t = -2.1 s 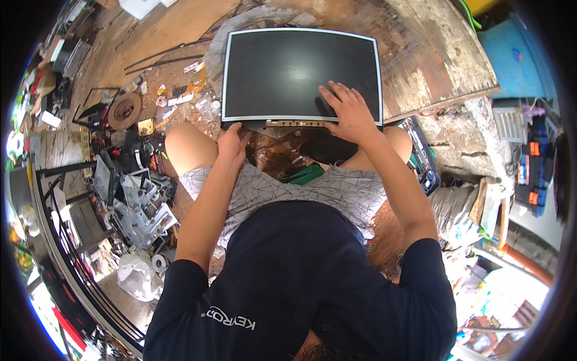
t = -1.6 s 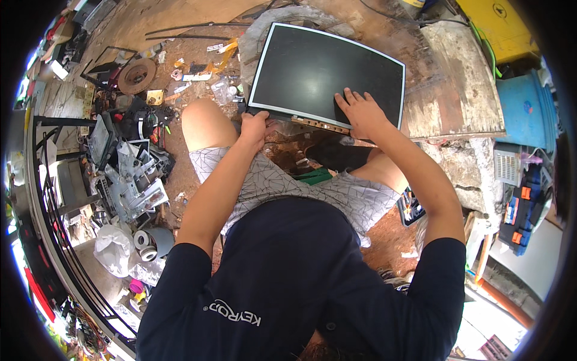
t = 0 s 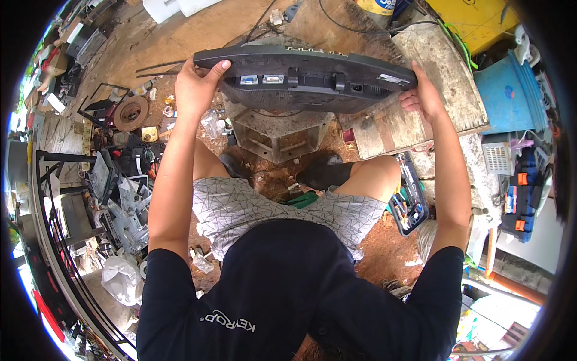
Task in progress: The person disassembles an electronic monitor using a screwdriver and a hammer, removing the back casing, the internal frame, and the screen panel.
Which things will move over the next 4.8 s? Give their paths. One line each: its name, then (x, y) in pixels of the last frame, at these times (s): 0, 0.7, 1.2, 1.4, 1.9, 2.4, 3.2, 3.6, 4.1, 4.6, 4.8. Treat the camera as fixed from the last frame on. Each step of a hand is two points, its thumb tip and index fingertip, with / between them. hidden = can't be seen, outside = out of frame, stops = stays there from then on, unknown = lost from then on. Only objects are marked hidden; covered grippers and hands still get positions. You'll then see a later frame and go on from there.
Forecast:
black plastic monitor back casing: (304, 81) (309, 65) (307, 69) (306, 63) (288, 99) (285, 98) (136, 96) (128, 177) (126, 184) (121, 180) (126, 186)
black cable with narrow button circuit board: (317, 51) (315, 40) (314, 33) hidden hidden hidden hidden hidden hidden hidden hidden
left hand: (230, 62)/(211, 66) (230, 38)/(206, 35) (215, 58)/(206, 49) (219, 54)/(217, 50) (221, 78)/(211, 87) (221, 105)/(215, 109) (117, 157)/(121, 145) (146, 186)/(143, 183) (150, 186)/(148, 182) (148, 183)/(143, 177) (151, 185)/(144, 179)
right hand: (414, 60)/(400, 84) (389, 56)/(397, 55) (402, 69)/(394, 67) (391, 65)/(384, 65) (355, 80)/(357, 94) (354, 112)/(356, 117) (323, 44)/(317, 41) (311, 100)/(309, 98) (303, 104)/(301, 100) (299, 114)/(297, 110) (297, 111)/(295, 109)

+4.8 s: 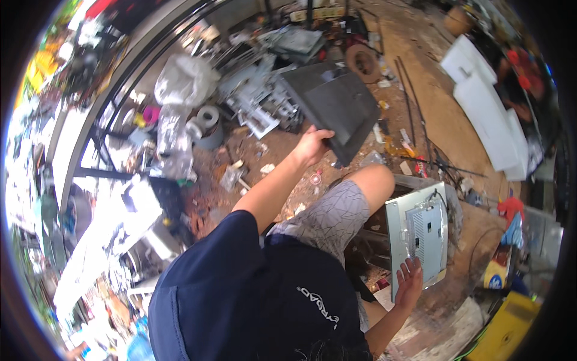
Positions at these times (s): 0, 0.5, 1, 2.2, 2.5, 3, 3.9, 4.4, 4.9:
black plastic monitor back casing: (332, 106) (323, 112) (329, 102) (268, 34) (334, 69) stops
silver foil shielding strip: hidden hidden hidden (435, 285) (435, 285) (436, 291) (421, 295) (419, 288) (418, 290)
left hand: (331, 133)/(333, 120) (318, 141)/(322, 130) (319, 135)/(323, 128) (267, 39)/(274, 37) (341, 77)/(341, 77) (406, 225)/(419, 199) (422, 269)/(440, 249) stops
right hand: (421, 269)/(416, 258) (421, 259)/(417, 248) (412, 268)/(409, 259) (398, 276)/(399, 267) (392, 284)/(390, 277) (408, 284)/(417, 290) (401, 298)/(403, 297) (428, 284)/(422, 284) (428, 283)/(421, 282)

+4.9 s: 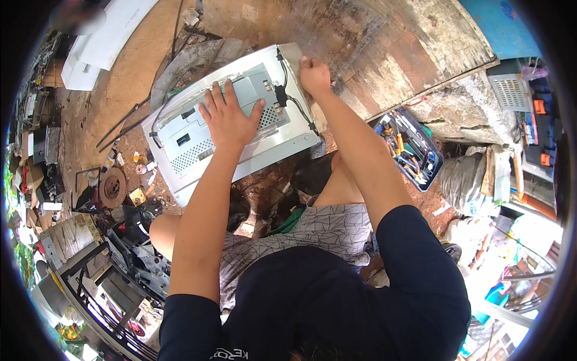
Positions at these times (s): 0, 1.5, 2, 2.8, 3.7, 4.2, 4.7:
silver foil shielding strip: (305, 87) (305, 91) (325, 89) (211, 196) (187, 251) (141, 288) hidden
left hand: (260, 101)/(225, 81) (259, 107)/(224, 86) (258, 111)/(225, 89) (235, 183)/(240, 171) (201, 214)/(204, 195) (157, 275)/(148, 283) (173, 167)/(161, 156)
right hand: (302, 59)/(305, 65) (275, 41)/(278, 53) (308, 57)/(319, 65) (257, 128)/(262, 118) (252, 234)/(241, 236) (273, 170)/(268, 149) (286, 158)/(290, 127)

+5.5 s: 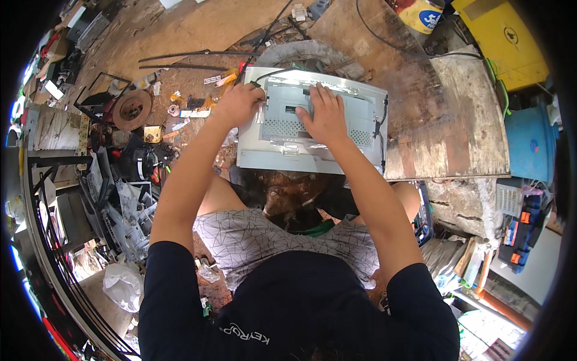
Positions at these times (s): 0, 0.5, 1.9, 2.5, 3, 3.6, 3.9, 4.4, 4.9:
black cable with narrow button circuit board: (284, 69) (302, 66) (291, 59) (288, 56) stops
left hand: (259, 99)/(258, 94) (290, 63)/(287, 58) (258, 87)/(255, 88) (254, 70)/(252, 68) (250, 88)/(249, 84) (249, 89)/(245, 86) (250, 86)/(248, 84) (250, 79)/(249, 72) (249, 85)/(250, 81)

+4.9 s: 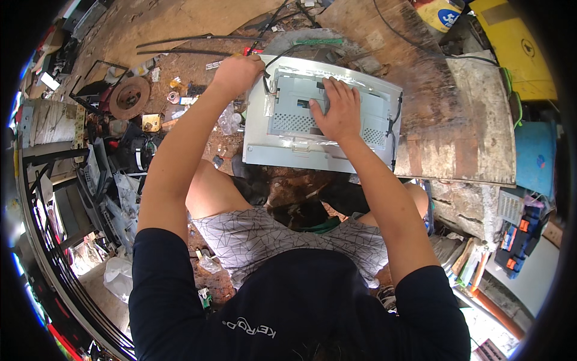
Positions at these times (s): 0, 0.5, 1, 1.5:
black cable with narrow button circuit board: (297, 43) (299, 46) (289, 37) (221, 41)
left hand: (256, 74)/(257, 69) (259, 71)/(258, 67) (268, 68)/(261, 65) (244, 66)/(247, 70)

